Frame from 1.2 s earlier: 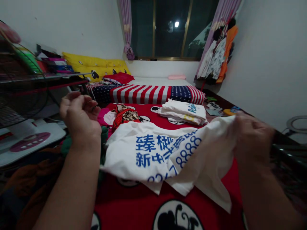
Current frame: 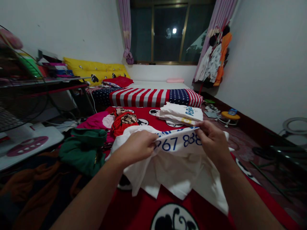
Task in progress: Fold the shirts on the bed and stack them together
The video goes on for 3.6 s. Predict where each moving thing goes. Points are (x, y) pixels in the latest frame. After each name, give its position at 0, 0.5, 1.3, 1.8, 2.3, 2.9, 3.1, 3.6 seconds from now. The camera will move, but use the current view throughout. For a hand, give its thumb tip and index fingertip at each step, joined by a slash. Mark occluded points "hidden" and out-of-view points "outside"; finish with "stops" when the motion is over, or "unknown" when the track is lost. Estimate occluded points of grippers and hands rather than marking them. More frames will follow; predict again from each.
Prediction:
white T-shirt with blue Chinese text: (172, 157) (168, 198) (165, 183) (165, 180) (167, 184) (167, 157) (167, 161) (164, 163)
left hand: (154, 148)/(156, 150) (142, 145)/(149, 137) (124, 111)/(122, 110) (127, 118)/(127, 114) (136, 138)/(135, 134) (140, 120)/(138, 114) (144, 126)/(141, 118) (141, 143)/(137, 132)
right hand: (195, 128)/(193, 127) (202, 147)/(195, 141) (214, 123)/(213, 124) (206, 126)/(210, 119) (194, 146)/(200, 135) (203, 125)/(210, 118) (193, 128)/(193, 123) (171, 157)/(167, 146)

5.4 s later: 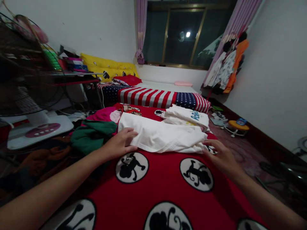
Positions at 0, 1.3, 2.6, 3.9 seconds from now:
white T-shirt with blue Chinese text: (162, 136) (163, 178) (154, 192) (157, 185)
left hand: (136, 146)/(138, 134) outside (124, 164)/(128, 161) (179, 165)/(181, 154)
right hand: (203, 147)/(202, 142) outside (228, 196)/(222, 186) (205, 138)/(205, 142)

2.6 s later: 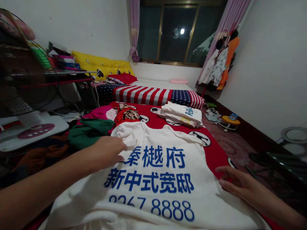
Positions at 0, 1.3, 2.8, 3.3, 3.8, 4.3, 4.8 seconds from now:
left hand: (122, 159)/(126, 156) (174, 157)/(176, 148) (152, 148)/(163, 144) (159, 147)/(162, 133) (163, 151)/(166, 145) (163, 151)/(166, 143) (147, 126)/(141, 118)
right hand: (217, 180)/(212, 173) (198, 132)/(199, 136) (174, 196)/(163, 192) (201, 147)/(200, 145) (212, 140)/(212, 137) (182, 132)/(186, 130) (181, 132)/(185, 129)

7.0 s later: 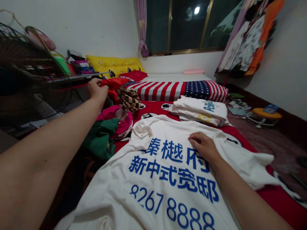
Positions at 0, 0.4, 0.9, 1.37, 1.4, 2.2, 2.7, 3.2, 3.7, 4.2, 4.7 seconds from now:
red and leopard-print garment: (121, 94) (118, 110) stops
left hand: (110, 85)/(106, 81) (119, 123)/(114, 121) (153, 147)/(155, 134) (104, 119)/(108, 112) (104, 118)/(108, 112) (131, 124)/(132, 124) (155, 119)/(151, 117) (159, 119)/(160, 117) (158, 138)/(156, 129) stops
right hand: (191, 139)/(188, 140) (191, 139)/(188, 140) (191, 140)/(189, 140) (191, 139)/(189, 139) (191, 139)/(189, 139) (191, 139)/(189, 139) (191, 139)/(189, 140) (192, 139)/(189, 139) (200, 134)/(203, 130) (180, 132)/(178, 128) (182, 138)/(181, 131)

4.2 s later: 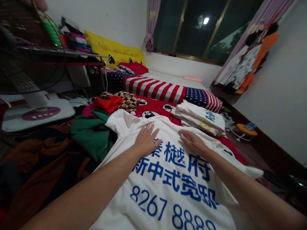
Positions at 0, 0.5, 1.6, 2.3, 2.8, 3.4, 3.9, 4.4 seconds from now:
right hand: (183, 137)/(180, 132) (185, 142)/(183, 135) (246, 163)/(246, 167) (225, 147)/(222, 146) (254, 184)/(257, 189) (174, 140)/(174, 141) (159, 116)/(158, 115) (156, 115)/(157, 116)

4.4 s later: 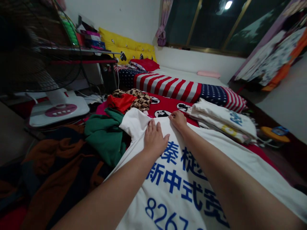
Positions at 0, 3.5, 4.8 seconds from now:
white T-shirt with blue Chinese text: (180, 190) (196, 223) (202, 205)
left hand: (168, 134)/(158, 122) (130, 184)/(129, 176) (214, 122)/(205, 118)
right hand: (170, 115)/(171, 116) outside (217, 205)/(211, 201)

